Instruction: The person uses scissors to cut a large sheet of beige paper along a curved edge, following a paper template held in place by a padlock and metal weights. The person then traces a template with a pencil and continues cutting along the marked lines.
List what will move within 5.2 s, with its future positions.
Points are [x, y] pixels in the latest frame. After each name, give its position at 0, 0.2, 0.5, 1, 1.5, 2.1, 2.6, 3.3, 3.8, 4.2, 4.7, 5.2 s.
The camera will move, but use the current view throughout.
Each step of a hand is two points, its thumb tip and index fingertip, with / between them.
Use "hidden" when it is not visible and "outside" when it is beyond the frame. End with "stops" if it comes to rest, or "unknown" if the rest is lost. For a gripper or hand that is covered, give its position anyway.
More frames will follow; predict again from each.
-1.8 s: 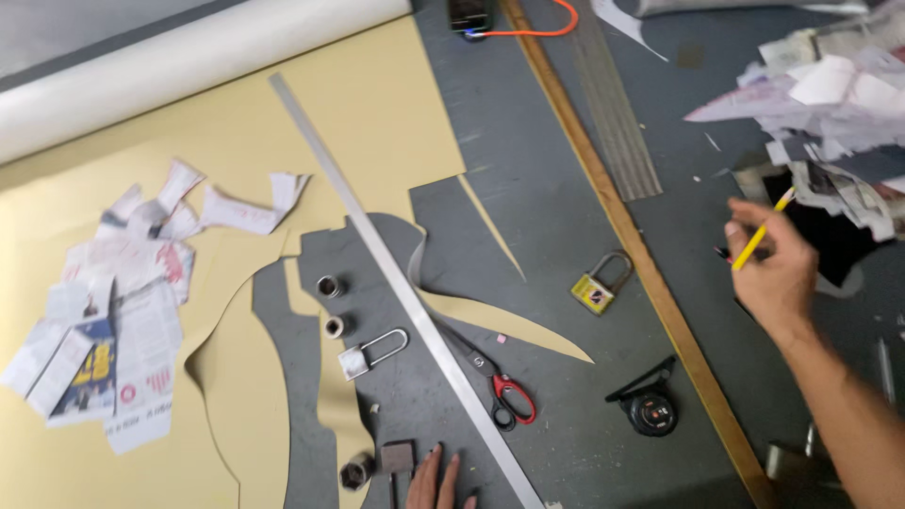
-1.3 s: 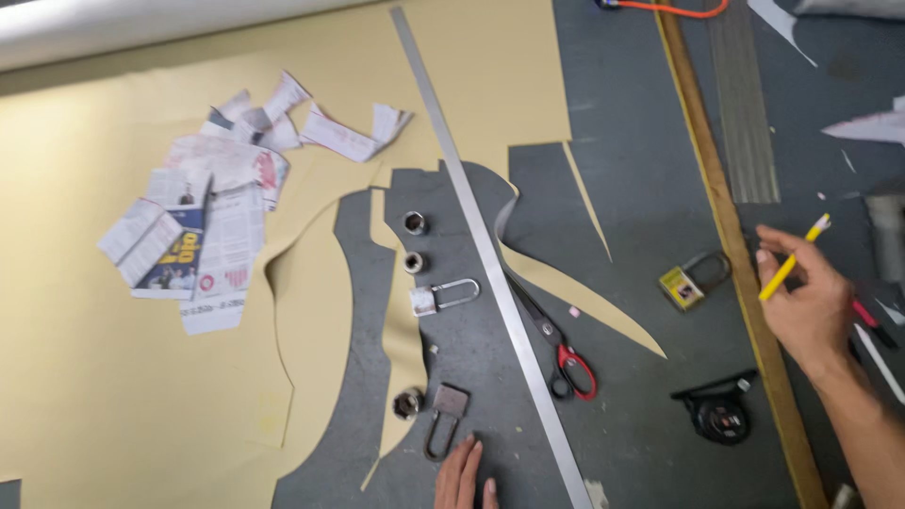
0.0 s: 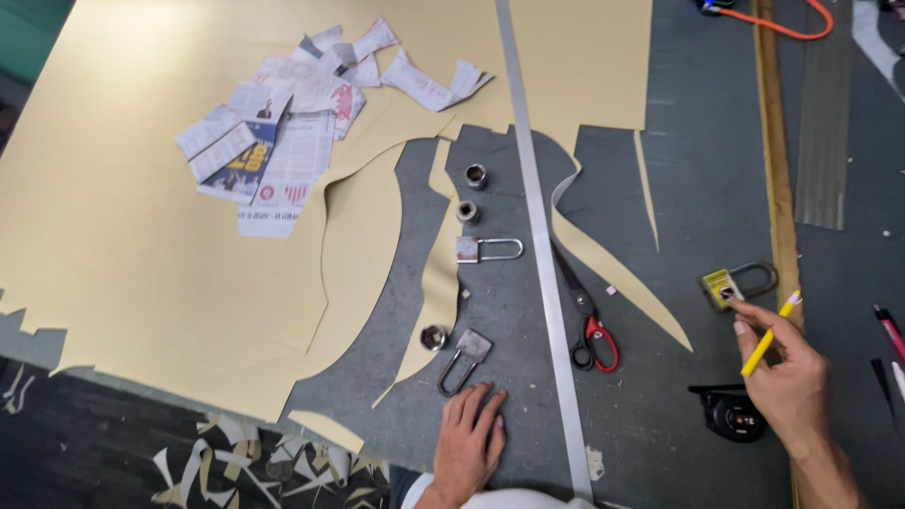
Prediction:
yellow pencil: [771, 334] [762, 347] [739, 374] [693, 358] [692, 322] [651, 289] [677, 251] stops
long curved paper template, white with beige back: [317, 191] [317, 191] [317, 191] [317, 191] [317, 191] [317, 191] [362, 206] [406, 204] [408, 269] [385, 275] [395, 294] [426, 256]
left hand: [498, 421]/[499, 393] [499, 422]/[500, 394] [497, 426]/[499, 398] [492, 450]/[501, 422] [418, 442]/[424, 418] [310, 335]/[310, 313] [343, 212]/[340, 177] [390, 270]/[383, 216] [436, 213]/[449, 198] [407, 190]/[403, 191] [408, 276]/[425, 223] [427, 225]/[436, 176]
right hand: [737, 327]/[740, 302] [730, 343]/[731, 318] [706, 366]/[715, 340] [689, 365]/[677, 335] [702, 331]/[689, 318] [606, 314]/[609, 306] [346, 313]/[385, 300] [358, 318]/[368, 311] [328, 362]/[325, 324] [292, 379]/[313, 356] [337, 385]/[357, 358] [364, 367]/[386, 339]

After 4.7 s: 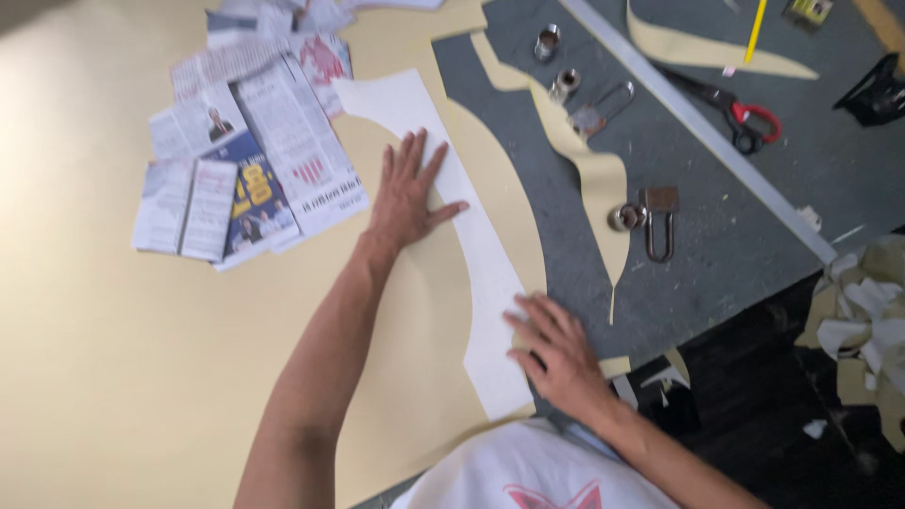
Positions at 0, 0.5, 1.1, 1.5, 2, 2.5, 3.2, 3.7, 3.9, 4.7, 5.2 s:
long curved paper template, white with beige back: [474, 233] [474, 173] [482, 183] [492, 173] [478, 208] [484, 226] [470, 208] [473, 218] [468, 219] [463, 213] [460, 198]
dark rusty padlock: [659, 206] [659, 206] [659, 206] [659, 206] [659, 206] [659, 206] [657, 208] [663, 224] [661, 247] [502, 301] [497, 294]
wide metal socket: [626, 218] [626, 218] [626, 218] [626, 218] [626, 218] [626, 218] [626, 218] [626, 218] [626, 218] [626, 218] [602, 219]
pile of newspaper pattern pieces: [252, 158] [252, 158] [219, 125] [251, 170] stops
left hand: [466, 208]/[442, 142] [456, 138]/[424, 75] [339, 49]/[315, 6] [413, 94]/[380, 40] [491, 286]/[475, 228] [489, 291]/[480, 233] [487, 289]/[477, 237] [486, 285]/[476, 236] [482, 284]/[473, 236] [457, 270]/[464, 228] [458, 264]/[463, 230]
right hand: [515, 351]/[512, 314] [510, 318]/[506, 279] [527, 343]/[524, 308] [530, 343]/[530, 308] [546, 326]/[556, 286] [554, 318]/[562, 286] [657, 239]/[666, 202] [663, 232]/[663, 192] [656, 265]/[669, 224] [489, 310]/[520, 299] [582, 251]/[606, 211]

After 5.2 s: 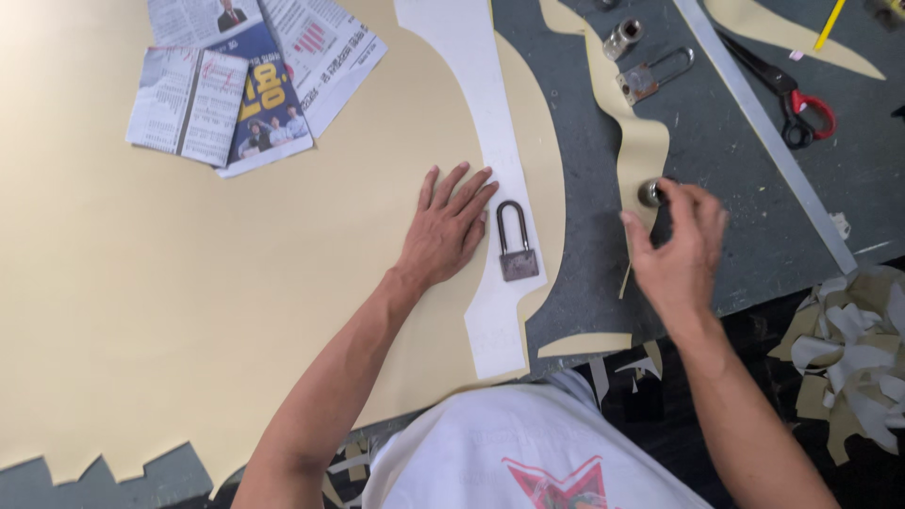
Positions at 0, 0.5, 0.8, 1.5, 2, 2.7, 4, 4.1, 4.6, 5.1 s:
red and black scissors: [789, 93] [789, 93] [789, 93] [789, 93] [789, 93] [789, 93] [789, 93] [789, 93] [813, 100] [818, 155]
wide metal socket: [652, 192] [648, 201] [534, 164] [504, 117] [504, 117] [504, 117] [503, 118] [495, 121] [503, 116] [503, 116]
thick-walled metal socket: [622, 38] [622, 38] [622, 38] [629, 21] [577, 51] [506, 92] [527, 342] stops
left hand: [481, 219]/[492, 185] [485, 110]/[488, 72] [485, 103]/[482, 58] [481, 90]/[472, 40] [482, 65]/[465, 28] [469, 76]/[452, 44] [526, 136]/[514, 90] [520, 136]/[504, 90] [434, 242]/[422, 221] [441, 260]/[440, 238]
right hand: [616, 224]/[651, 186] [625, 209]/[649, 171] [526, 184]/[531, 139] [601, 53]/outside outside [516, 83]/[516, 77] [726, 201]/[734, 178] [776, 168]/[788, 145] [816, 152]/[840, 113] [833, 180]/[845, 132]

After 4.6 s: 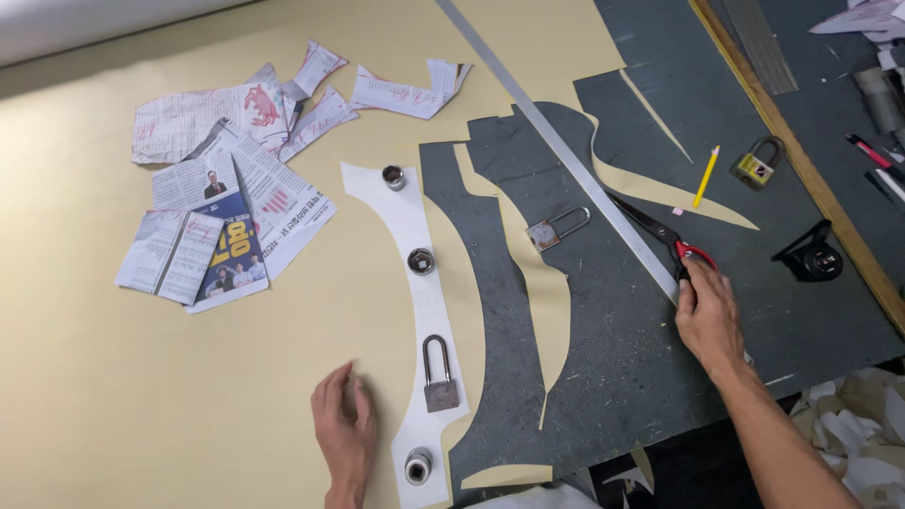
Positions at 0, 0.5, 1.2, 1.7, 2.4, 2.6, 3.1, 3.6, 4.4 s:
red and black scissors: [674, 243] [694, 285] outside outside outside outside outside outside outside
left hand: [360, 382]/[350, 363] [368, 398]/[366, 377] [366, 447]/[380, 426] [454, 502]/[471, 462] [444, 498]/[481, 453] [443, 501]/[480, 456] [439, 489]/[482, 453] [441, 495]/[482, 455] outside/[463, 469]
right hand: [682, 285]/[689, 255] [701, 307]/[702, 268] outside outside outside outside outside outside outside

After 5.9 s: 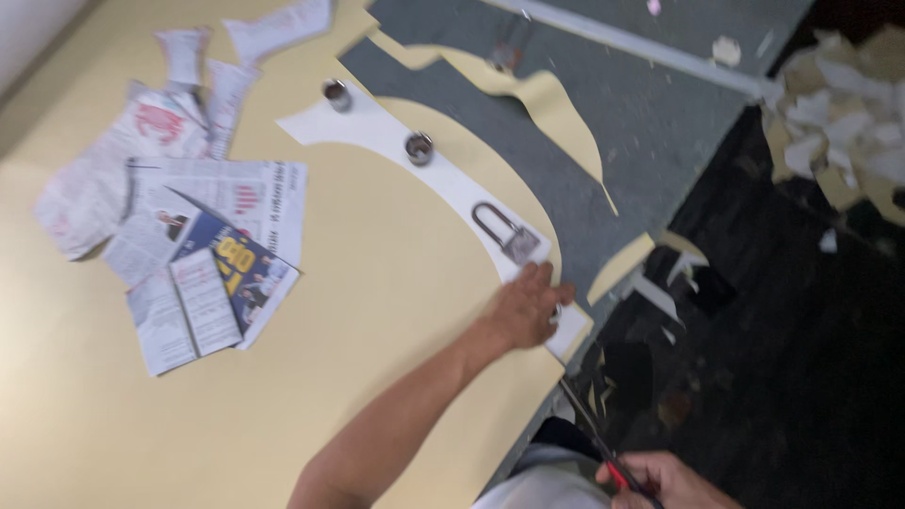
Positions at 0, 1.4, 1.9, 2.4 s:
red and black scissors: hidden [505, 412] [510, 405] [521, 391]

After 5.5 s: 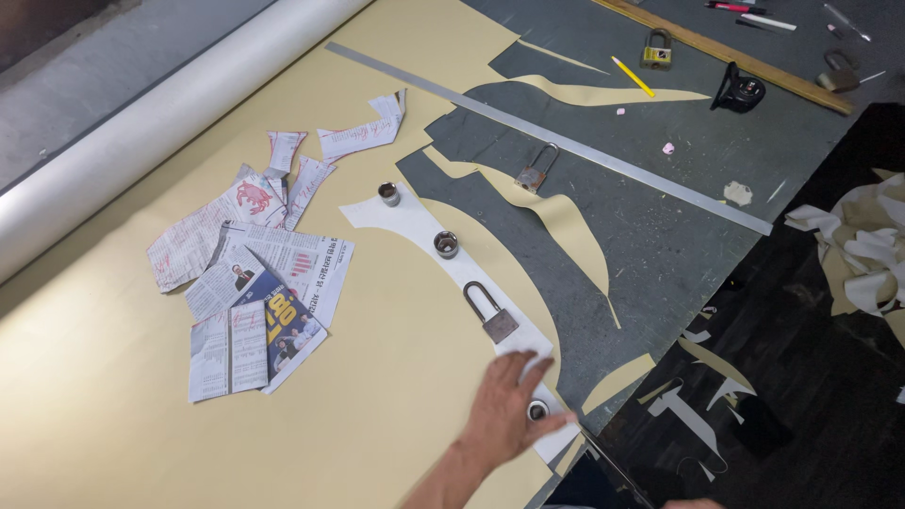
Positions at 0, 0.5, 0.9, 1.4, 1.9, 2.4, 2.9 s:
red and black scissors: hidden [644, 499] outside outside outside outside outside
left hand: [569, 414]/[546, 357] [551, 443]/[565, 403] [552, 447]/[556, 414] [549, 461]/[557, 427] [551, 460]/[558, 426] [549, 466]/[556, 432] [550, 468]/[557, 432]

